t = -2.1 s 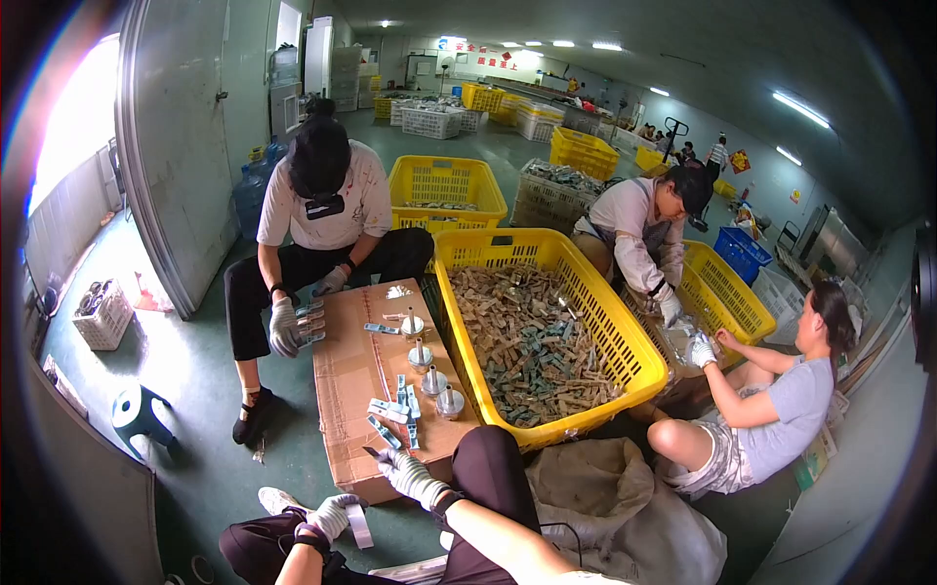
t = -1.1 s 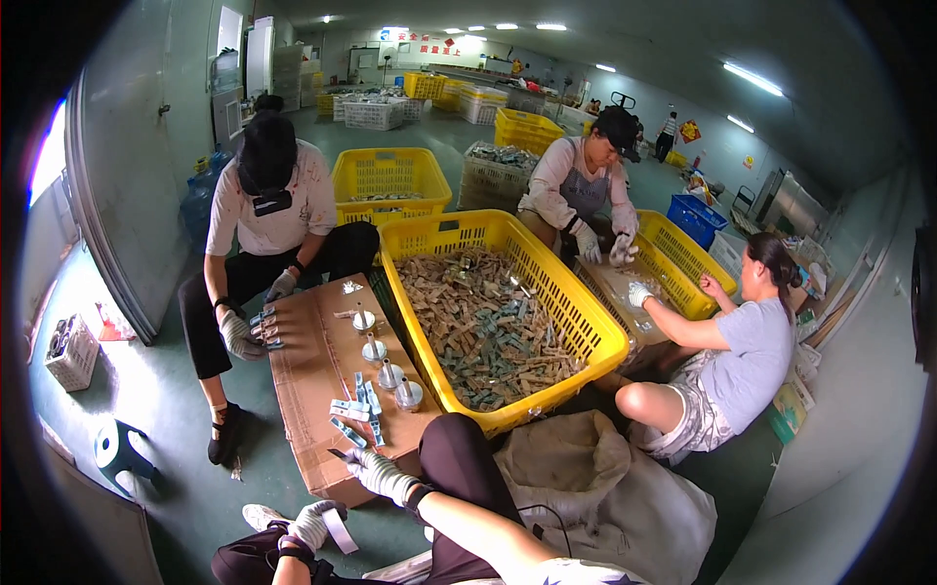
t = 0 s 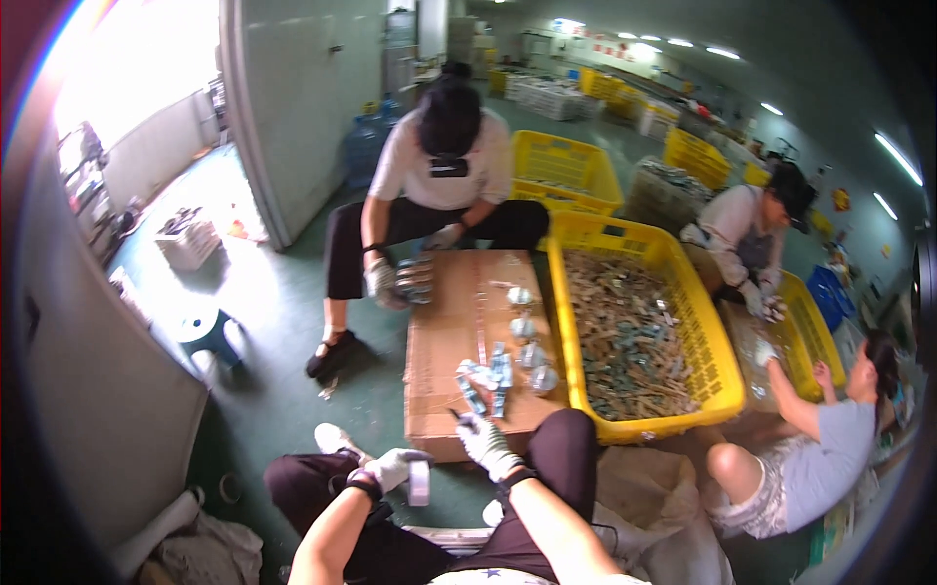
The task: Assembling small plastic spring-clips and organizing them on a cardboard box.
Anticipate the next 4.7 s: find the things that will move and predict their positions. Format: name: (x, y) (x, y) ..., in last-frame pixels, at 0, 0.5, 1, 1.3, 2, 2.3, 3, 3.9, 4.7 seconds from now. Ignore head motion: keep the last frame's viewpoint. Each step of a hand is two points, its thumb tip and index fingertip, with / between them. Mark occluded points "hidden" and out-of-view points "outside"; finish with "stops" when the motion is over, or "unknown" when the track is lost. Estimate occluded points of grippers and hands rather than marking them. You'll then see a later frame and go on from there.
flat metal blade knife: (458, 418) (459, 417) (455, 419) (455, 419) (457, 420) (456, 419) (457, 420) (460, 406) (460, 364)
small pile of mostly blue clips: (486, 380) (486, 380) (486, 380) (486, 380) (486, 380) (486, 380) (486, 380) (488, 371) (500, 296)
right hand: (459, 430)/(459, 424) (463, 431)/(462, 427) (462, 432)/(460, 426) (461, 432)/(460, 426) (461, 432)/(460, 426) (462, 432)/(461, 426) (462, 431)/(462, 426) (476, 417)/(472, 416) (476, 371)/(475, 369)

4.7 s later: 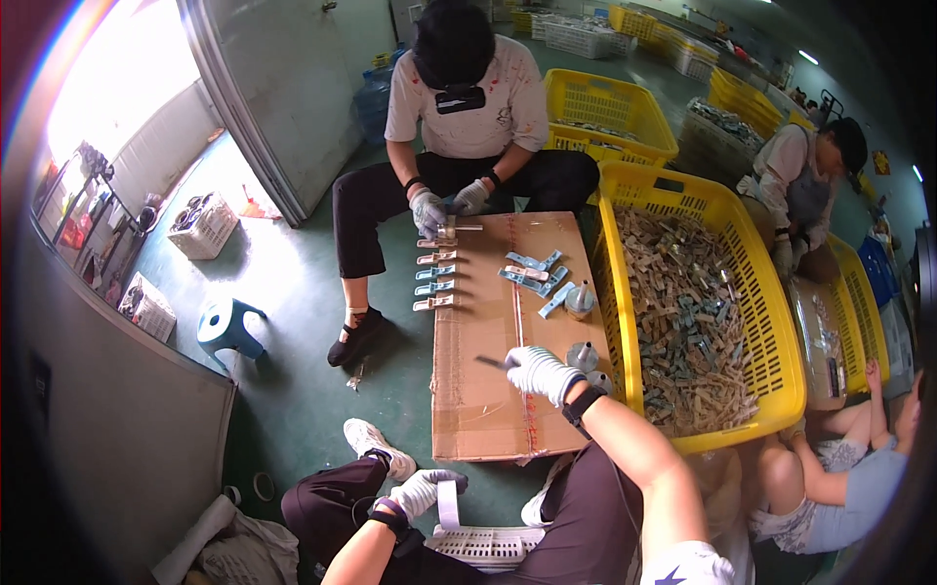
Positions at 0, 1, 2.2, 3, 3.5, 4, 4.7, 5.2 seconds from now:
flat metal blade knife: (496, 364) (549, 424) stops
handful of beige and blue clips: hidden hidden hidden (596, 289) (542, 315) stops
left hand: (457, 487)/(465, 484) (447, 497)/(456, 493) (448, 507)/(454, 497) (454, 494)/(460, 486) (452, 490)/(458, 486) (451, 502)/(453, 492) (445, 494)/(448, 488) (454, 489)/(458, 480)
right hand: (516, 372)/(515, 367) (665, 409)/(670, 380) (649, 403)/(644, 404) (598, 292)/(598, 279) (613, 291)/(621, 279) (692, 407)/(688, 394) (667, 442)/(667, 435) (661, 315)/(664, 293)

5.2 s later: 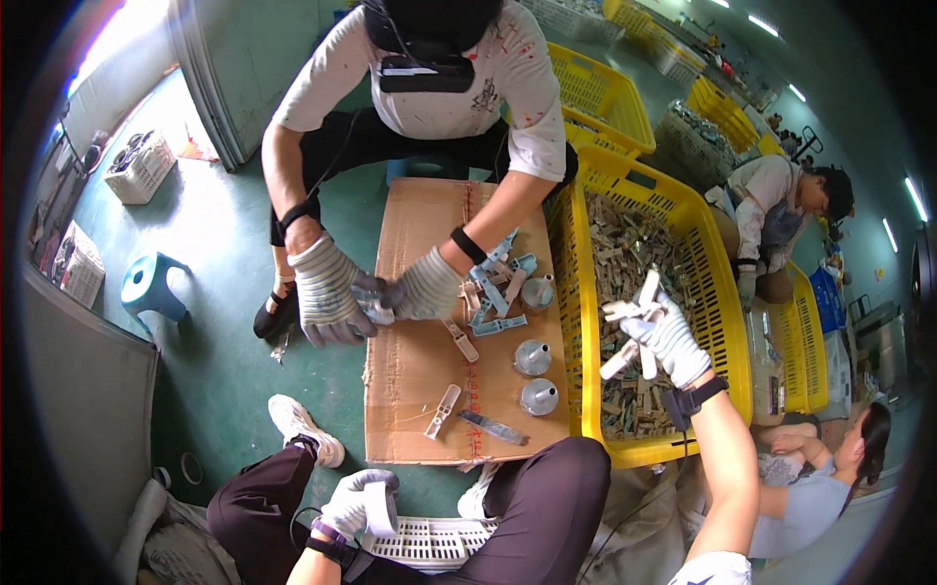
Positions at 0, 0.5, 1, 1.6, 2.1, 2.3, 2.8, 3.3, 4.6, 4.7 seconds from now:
white tape roll: (381, 509) (388, 505) (394, 489) (400, 504) (404, 512) (404, 511) (367, 457) (385, 457) (405, 419) (409, 412)
flat metal blade knife: (492, 427) (492, 427) (444, 441) (390, 455) (458, 439) (491, 430) stops
handful of beige clips: (634, 322) (522, 295) (492, 323) stops
left hand: (389, 492)/(391, 481) (397, 485)/(400, 478) (398, 474)/(400, 459) (403, 491)/(407, 476) (408, 502)/(412, 481) (389, 503)/(396, 467) (346, 358)/(351, 331) (376, 242)/(344, 224) (392, 236)/(348, 223) (396, 232)/(355, 221)
right hand: (629, 323)/(634, 299) (511, 277)/(533, 255) (494, 419)/(497, 411) (406, 465)/(413, 461) (488, 439)/(481, 416) (405, 520)/(406, 496) (369, 496)/(355, 479) (386, 505)/(371, 473) (397, 461)/(387, 422) (400, 456)/(391, 417)

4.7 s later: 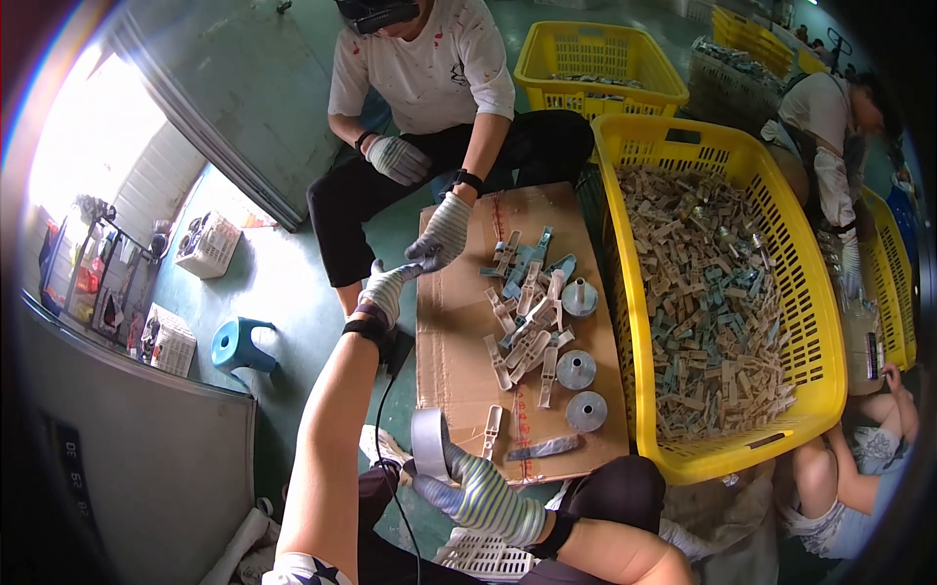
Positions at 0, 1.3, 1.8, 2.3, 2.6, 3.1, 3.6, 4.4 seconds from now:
white tape roll: (430, 445) (455, 514) (467, 507) (461, 510) (458, 511) (447, 522) stops
single beige spring clip: (492, 431) (492, 431) (493, 396) hidden hidden hidden hidden hidden
left hand: (419, 265)/(386, 261) (458, 502)/(470, 484) (465, 498)/(475, 485) (461, 503)/(472, 490) (460, 505)/(467, 487) (446, 504)/(451, 499) stops
right hand: (418, 487)/(416, 450) (448, 514)/(441, 511) (488, 433)/(495, 421) (527, 446)/(526, 420) (705, 357)/(712, 333) (672, 343)/(695, 300) (640, 365)/(657, 319) (638, 376)/(647, 354)

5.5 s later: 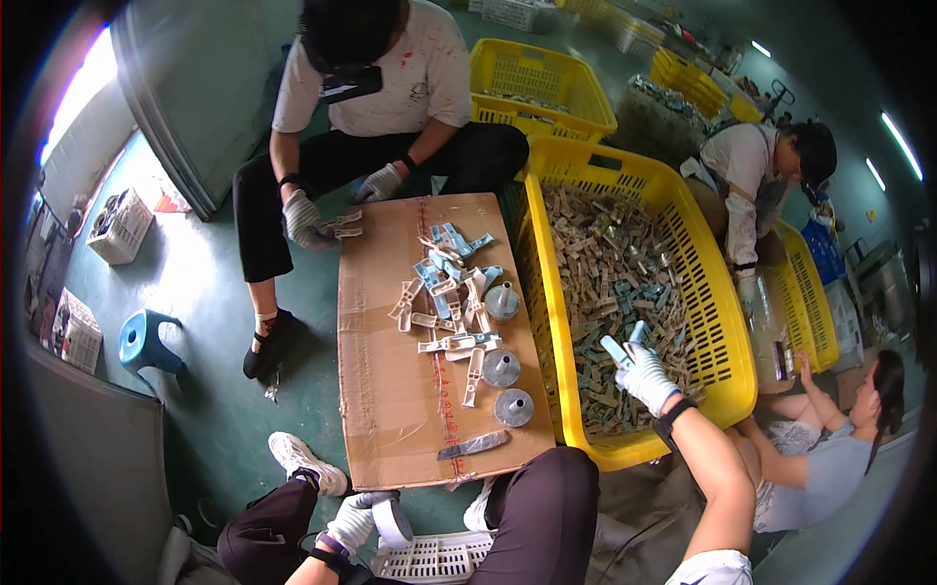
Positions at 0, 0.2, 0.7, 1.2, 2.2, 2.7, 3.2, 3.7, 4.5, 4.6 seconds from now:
pair of light blue clips: (625, 344) (651, 329) (450, 301) (475, 317) (475, 317) (475, 317) (475, 317) (475, 317) hidden hidden
handful of blue and white clips: hidden hidden hidden hidden hidden hidden hidden hidden (506, 204) (487, 205)
right hand: (633, 342)/(629, 350) (648, 365)/(646, 336) (462, 324)/(458, 285) (527, 370)/(535, 311) (659, 210)/(666, 187) (571, 367)/(578, 323) (547, 358)/(554, 351) (556, 338)/(561, 335) (505, 241)/(507, 204) (482, 244)/(483, 210)

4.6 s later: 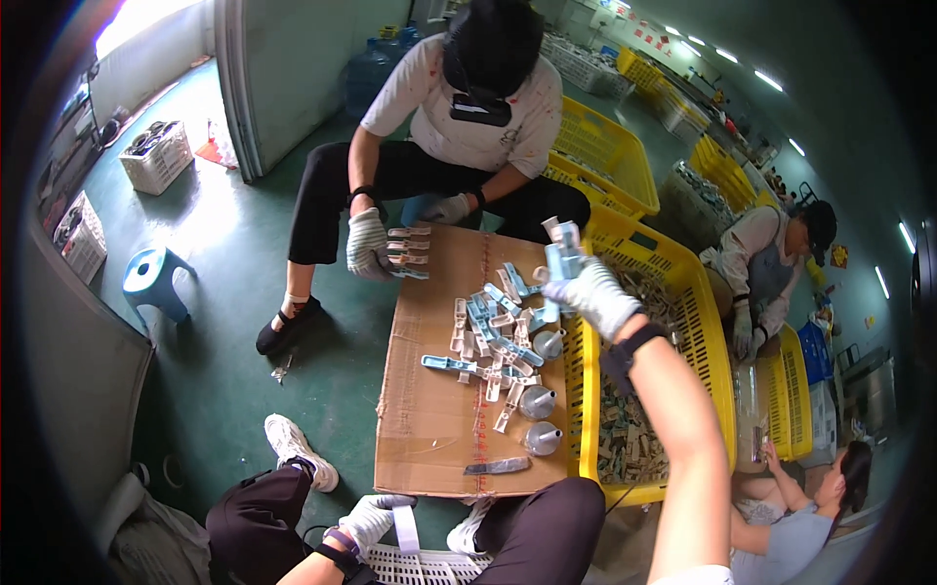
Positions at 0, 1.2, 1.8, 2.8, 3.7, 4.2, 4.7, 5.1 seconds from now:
white tape roll: (406, 528) (406, 526) (383, 516) (378, 524) (385, 521) (383, 525) (392, 524) (375, 526)
handful of blue and white clips: (562, 256) (497, 290) stops
large off-white woven sack: (625, 566) (625, 566) (611, 572) (583, 579) outside (600, 570) (603, 573) (591, 572)
left hand: (409, 515)/(415, 505) (411, 513)/(418, 500) (381, 502)/(402, 492) (380, 495)/(382, 494) (384, 493)/(389, 493) (385, 507)/(384, 495) (394, 510)/(394, 497) (376, 511)/(375, 500)
right hand: (555, 289)/(560, 259) (579, 413)/(588, 385) (634, 539)/(634, 535) outside (543, 575)/(534, 573) (583, 560)/(583, 557) (532, 562)/(532, 561) (561, 527)/(566, 526)

